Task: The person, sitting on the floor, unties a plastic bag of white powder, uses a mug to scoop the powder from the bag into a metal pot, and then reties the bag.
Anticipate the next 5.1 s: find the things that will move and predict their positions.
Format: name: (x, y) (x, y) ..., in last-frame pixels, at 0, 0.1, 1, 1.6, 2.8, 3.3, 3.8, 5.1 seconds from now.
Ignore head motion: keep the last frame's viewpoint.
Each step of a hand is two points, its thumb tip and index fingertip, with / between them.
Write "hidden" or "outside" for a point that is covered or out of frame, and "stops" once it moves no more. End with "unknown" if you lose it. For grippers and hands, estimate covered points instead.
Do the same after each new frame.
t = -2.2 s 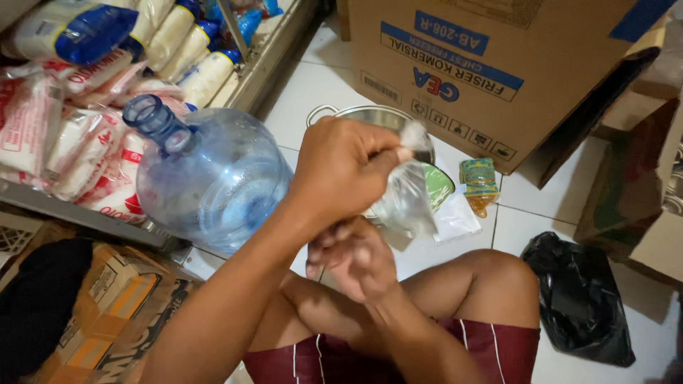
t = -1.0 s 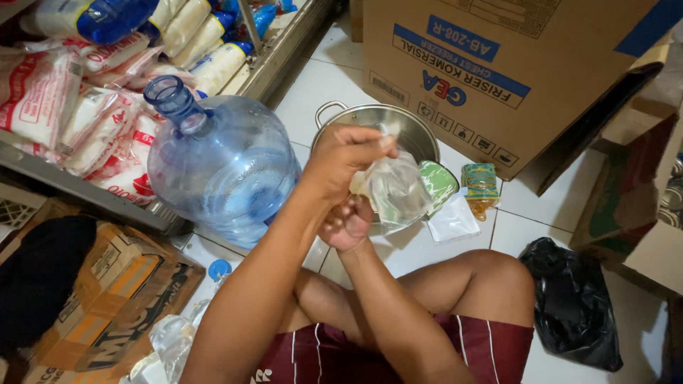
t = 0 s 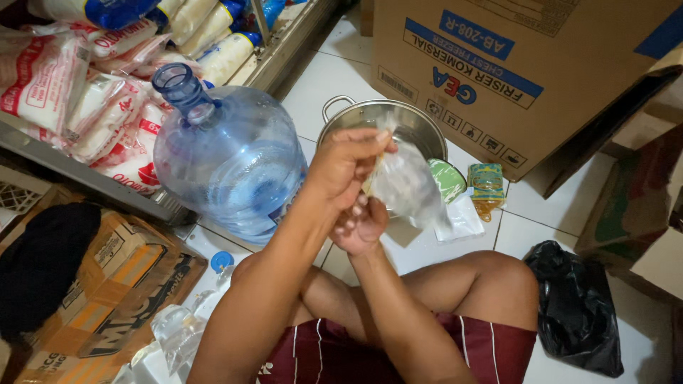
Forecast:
water-filled clear plastic bag: (407, 183) (395, 209) (401, 242) (406, 186) (365, 195) (367, 189) (370, 195) (371, 188)
left hand: (389, 135)/(393, 139) (383, 150)/(385, 155) (401, 172)/(401, 172) (399, 140)/(402, 143) (365, 158)/(368, 160) (363, 147)/(370, 150) (371, 150)/(373, 154) (370, 155)/(375, 161)
right hand: (376, 199)/(365, 201) (374, 178)/(373, 173) (377, 205)/(365, 206) (391, 235)/(377, 213) (370, 204)/(361, 175) (371, 193)/(369, 176) (374, 179)/(377, 173) (386, 121)/(379, 132)

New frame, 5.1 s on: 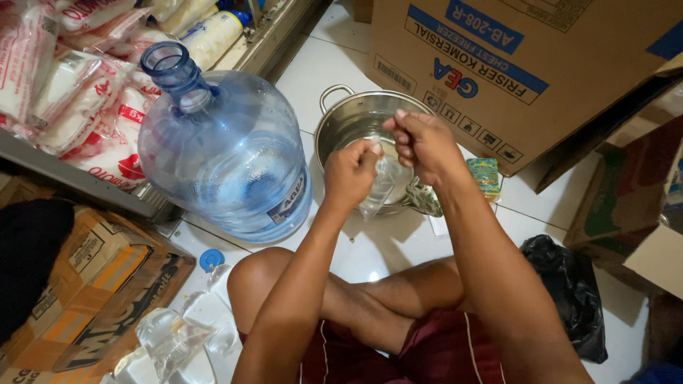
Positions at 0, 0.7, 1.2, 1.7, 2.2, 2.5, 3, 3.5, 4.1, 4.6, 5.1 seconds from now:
left hand: (377, 148)/(382, 155) (378, 145)/(373, 140) (362, 137)/(375, 132) (371, 157)/(379, 150) (378, 161)/(385, 159) (384, 160)/(387, 163) (374, 163)/(381, 165) (376, 159)/(384, 160) (370, 162)/(376, 165) (370, 155)/(375, 155) (376, 166)/(378, 167)
right hand: (396, 113)/(388, 124) (371, 150)/(370, 146) (374, 146)/(373, 142) (383, 147)/(384, 153) (386, 149)/(383, 150) (395, 140)/(398, 148) (377, 163)/(372, 162) (392, 153)/(395, 155) (377, 164)/(388, 167) (386, 159)/(388, 159) (376, 158)/(389, 156)

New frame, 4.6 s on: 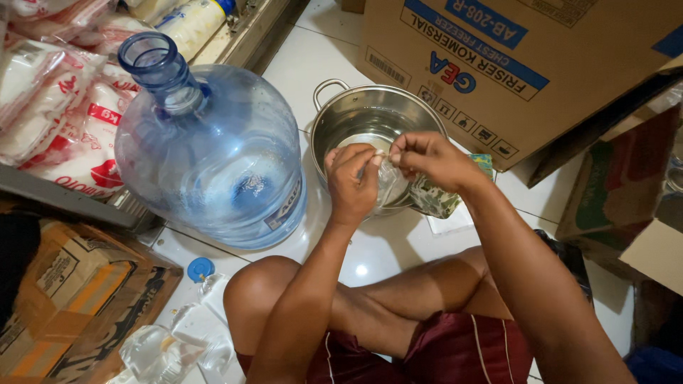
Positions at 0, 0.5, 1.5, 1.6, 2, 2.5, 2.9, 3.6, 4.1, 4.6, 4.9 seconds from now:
water-filled clear plastic bag: (388, 183) (395, 189) (394, 183) (394, 182) (390, 191) (378, 195) (395, 184) (392, 190) (392, 190) (392, 189) (394, 183)
left hand: (377, 156)/(382, 157) (383, 167)/(385, 168) (387, 163)/(391, 163) (389, 164)/(393, 164) (381, 170)/(382, 172) (373, 161)/(378, 169) (388, 165)/(392, 166) (379, 172)/(380, 176) (386, 170)/(384, 174) (382, 167)/(384, 170) (381, 162)/(383, 163)
right hand: (393, 161)/(396, 161) (381, 159)/(394, 156) (394, 149)/(399, 134) (389, 145)/(394, 132) (386, 173)/(382, 156) (394, 183)/(394, 186) (398, 152)/(401, 136) (391, 175)/(386, 155) (388, 171)/(389, 163) (393, 169)/(389, 151) (391, 209)/(401, 139)

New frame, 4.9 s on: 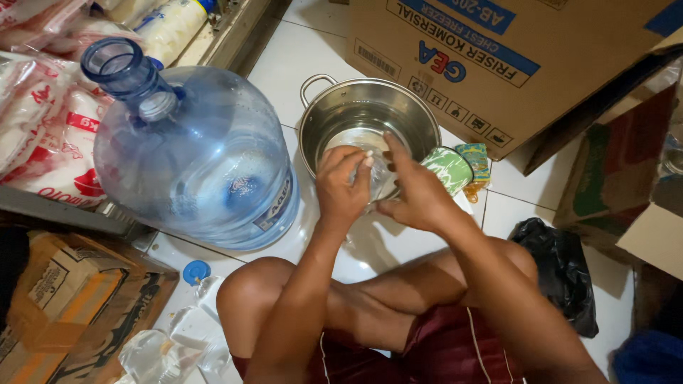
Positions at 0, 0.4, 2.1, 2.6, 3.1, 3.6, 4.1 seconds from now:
water-filled clear plastic bag: (381, 179) (366, 171) hidden hidden hidden hidden hidden
left hand: (366, 158)/(369, 159) (364, 181)/(335, 133) unknown
right hand: (380, 206)/(386, 134) (359, 186)/(377, 151) (454, 201)/(451, 199) (457, 210)/(456, 211) (445, 210)/(451, 205) (446, 199)/(450, 197) (449, 203)/(456, 209)

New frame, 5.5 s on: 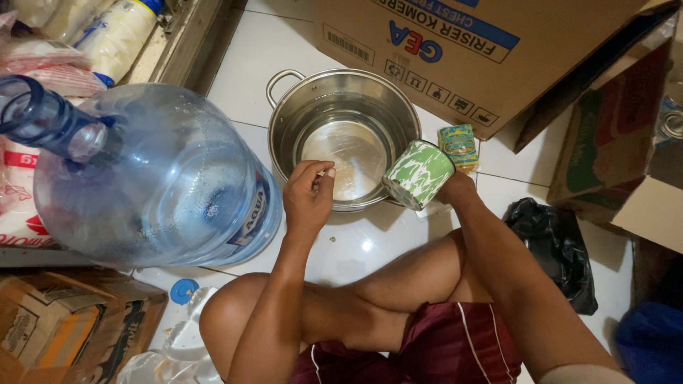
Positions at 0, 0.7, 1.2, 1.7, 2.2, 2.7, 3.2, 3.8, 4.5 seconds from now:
clear plastic bag: hidden hidden (413, 101) (330, 161) (333, 194) (322, 190) (320, 182) (331, 181) (333, 169)
left hand: (329, 172)/(333, 165) (334, 173)/(336, 164) (345, 178)/(330, 156) (297, 187)/(305, 176) (315, 198)/(308, 199) (334, 219)/(264, 173) (298, 190)/(298, 178) (311, 198)/(310, 194) (300, 182)/(313, 161)
right hand: (434, 193)/(442, 183) (461, 150)/(458, 154) (439, 102)/(423, 119) (338, 168)/(338, 178) (345, 204)/(336, 174) (354, 174)/(347, 165) (343, 177)/(339, 158) (367, 162)/(363, 147) (458, 144)/(460, 136)

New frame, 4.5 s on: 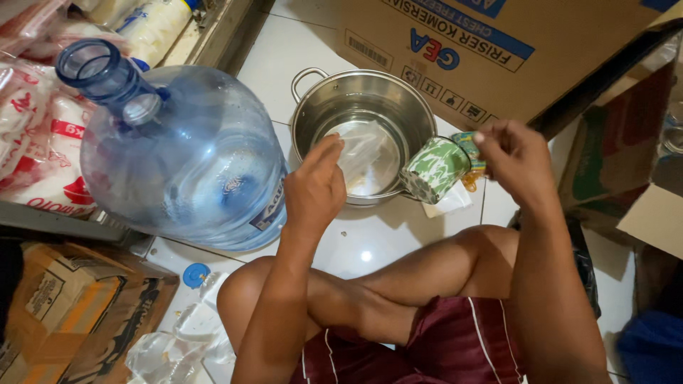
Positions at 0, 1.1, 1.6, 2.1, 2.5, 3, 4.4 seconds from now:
clear plastic bag: (363, 153) (330, 115) (325, 115) (333, 110) (340, 127) (343, 136) (363, 159)
green and white enamel mug: (435, 170) (367, 143) (369, 149) (392, 107) (382, 124) (374, 150) (375, 101)
left hand: (332, 163)/(345, 144) (364, 153)/(311, 121) (352, 147)/(317, 117) (321, 131)/(326, 121) (329, 150)/(327, 124) (333, 156)/(330, 127) (347, 157)/(347, 128)
right hand: (479, 137)/(481, 131) (374, 180)/(374, 170) (408, 147)/(405, 161) (423, 121)/(424, 130) (391, 149)/(403, 141) (386, 156)/(397, 152) (407, 109)/(421, 111)

